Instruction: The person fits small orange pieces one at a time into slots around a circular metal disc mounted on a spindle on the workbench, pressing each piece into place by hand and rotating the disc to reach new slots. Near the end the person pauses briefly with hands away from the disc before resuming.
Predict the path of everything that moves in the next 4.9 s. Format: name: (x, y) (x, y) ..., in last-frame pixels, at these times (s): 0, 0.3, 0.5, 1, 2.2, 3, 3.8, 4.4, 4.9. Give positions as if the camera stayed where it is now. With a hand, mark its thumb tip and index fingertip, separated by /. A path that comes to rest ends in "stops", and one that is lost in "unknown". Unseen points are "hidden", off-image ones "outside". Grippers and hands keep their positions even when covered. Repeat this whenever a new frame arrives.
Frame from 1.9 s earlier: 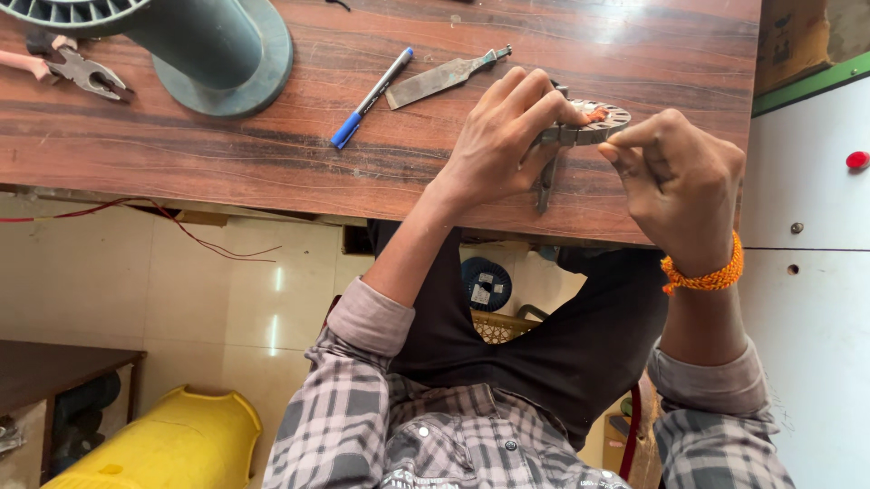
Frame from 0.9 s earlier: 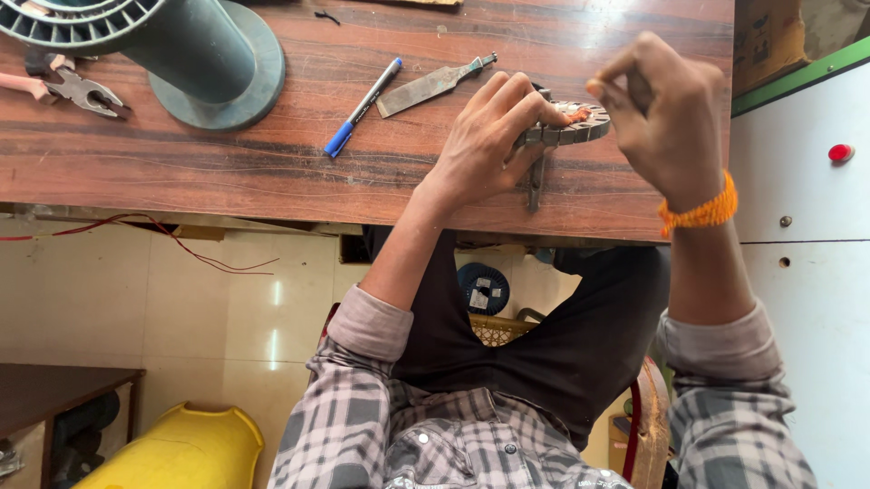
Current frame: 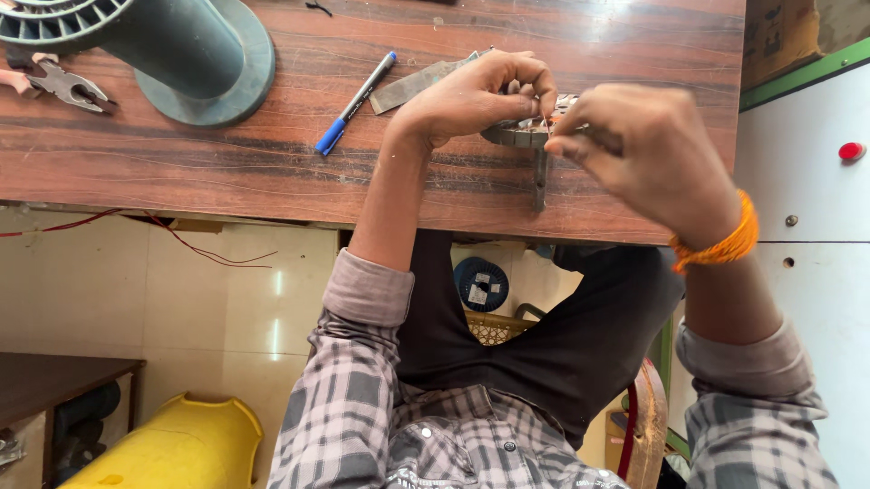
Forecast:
thin copper wire: (548, 130) (549, 140) (547, 162) hidden hidden hidden hidden (541, 138) (546, 157)
left hand: (545, 112)/(544, 115) (546, 107)/(547, 110) (559, 139)/(565, 100) (546, 140)/(566, 110) (542, 141)/(550, 94) (544, 145)/(545, 101) (555, 92)/(519, 15) (546, 118)/(551, 118) (549, 96)/(552, 89)
right hand: (552, 143)/(562, 130) (543, 186)/(546, 180) (543, 192)/(541, 189) (604, 169)/(617, 159) (571, 104)/(582, 100) (572, 104)/(586, 92) (556, 65)/(573, 53) (546, 157)/(556, 139) (544, 197)/(536, 188)

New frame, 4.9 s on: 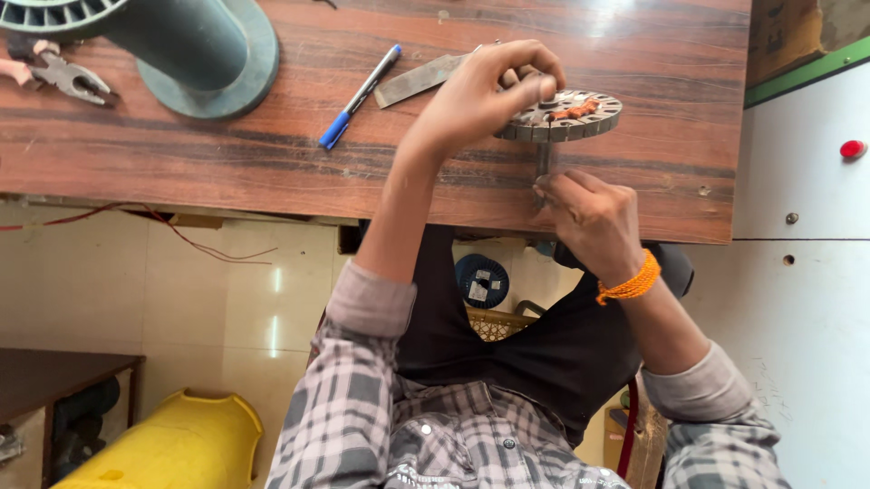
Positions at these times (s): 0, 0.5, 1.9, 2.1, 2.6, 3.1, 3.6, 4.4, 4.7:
slotted metal stator disc on a spindle: (557, 117) (554, 122) (551, 127) (551, 128) (553, 123) (541, 128) (555, 117) (552, 118) (552, 124)
thin copper wire: (549, 152) hidden hidden hidden hidden (550, 119) (544, 133) hidden hidden
left hand: (553, 91)/(556, 84) (540, 143)/(563, 112) (539, 146)/(553, 114) (542, 145)/(559, 115) (552, 92)/(527, 49) (544, 116)/(551, 115) (548, 112)/(553, 112) (541, 137)/(560, 106) (529, 139)/(551, 110)
right hand: (547, 193)/(539, 183) (595, 164)/(598, 152) (580, 128)/(586, 126) (593, 102)/(592, 101) (562, 63)/(569, 59) (564, 111)/(578, 96) (540, 174)/(549, 167) (602, 167)/(603, 164) (599, 142)/(605, 140)

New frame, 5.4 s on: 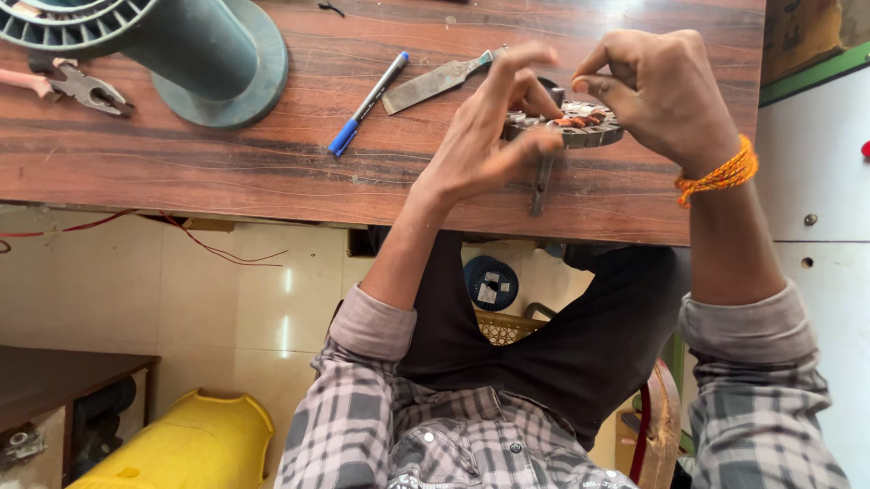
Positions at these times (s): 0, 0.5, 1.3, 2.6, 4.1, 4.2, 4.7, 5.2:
thin copper wire: hidden hidden (566, 143) hidden (561, 121) (560, 120) (554, 125) (552, 142)
left hand: (565, 137)/(548, 56) (562, 98)/(553, 103) (564, 109)/(572, 117) (547, 144)/(552, 108) (561, 116)/(561, 113) (563, 116)/(566, 113) (564, 112)/(568, 110) (560, 107)/(564, 103)
right hand: (584, 78)/(584, 76) (575, 76)/(586, 68) (571, 182)/(567, 174) (595, 116)/(593, 118) (575, 109)/(582, 100) (572, 112)/(584, 106) (555, 143)/(562, 138) (557, 160)/(569, 159)

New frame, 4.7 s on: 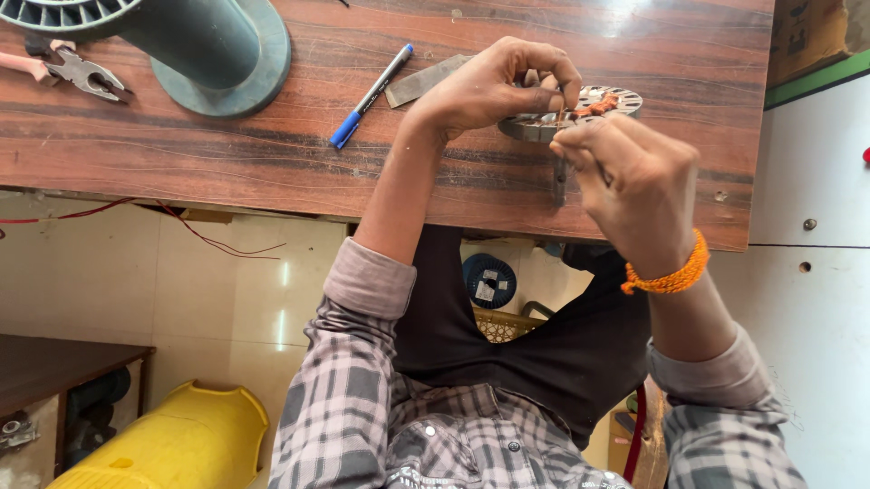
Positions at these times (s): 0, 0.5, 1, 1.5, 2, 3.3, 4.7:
thin copper wire: (559, 122) (556, 139) (539, 140) (575, 131) (582, 136) hidden hidden
left hand: (568, 110)/(572, 107) (565, 104)/(568, 100) (557, 106)/(559, 102) (570, 114)/(575, 101) (569, 115)/(575, 104) (527, 183)/(511, 99) (457, 108)/(499, 115)
right hand: (559, 141)/(566, 135) (560, 158)/(572, 157) (539, 150)/(543, 149) (587, 134)/(600, 132) (585, 150)/(597, 152) (589, 203)/(596, 199) (637, 179)/(639, 180)

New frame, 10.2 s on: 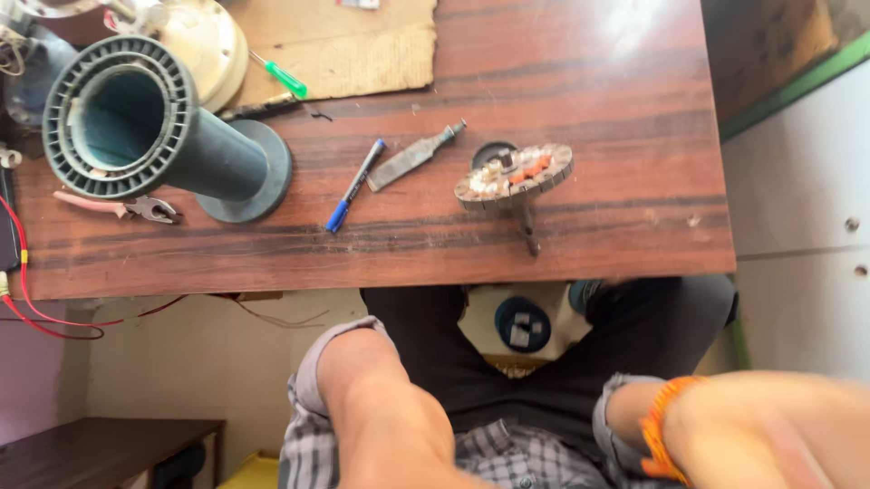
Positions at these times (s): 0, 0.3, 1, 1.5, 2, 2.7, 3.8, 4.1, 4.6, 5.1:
slotted metal stator disc on a spindle: (514, 177) (514, 177) (514, 181) (528, 178) (531, 179) (538, 175) (529, 178) stops
left hand: outside (493, 249)/(458, 188) (505, 214)/(512, 162) (518, 201)/(521, 166) (522, 205)/(524, 167) (541, 156)/(538, 117) (524, 178)/(547, 164) (542, 195)/(566, 131) (515, 201)/(529, 170) (522, 202)/(530, 173)
right hand: (708, 377)/(718, 386) (532, 215)/(544, 203) (536, 216)/(539, 218) (577, 225)/(582, 213) (563, 140)/(566, 136) (549, 106)/(553, 101) (544, 226)/(536, 218) (556, 243)/(547, 233) (578, 205)/(573, 196) (556, 186)/(548, 182)

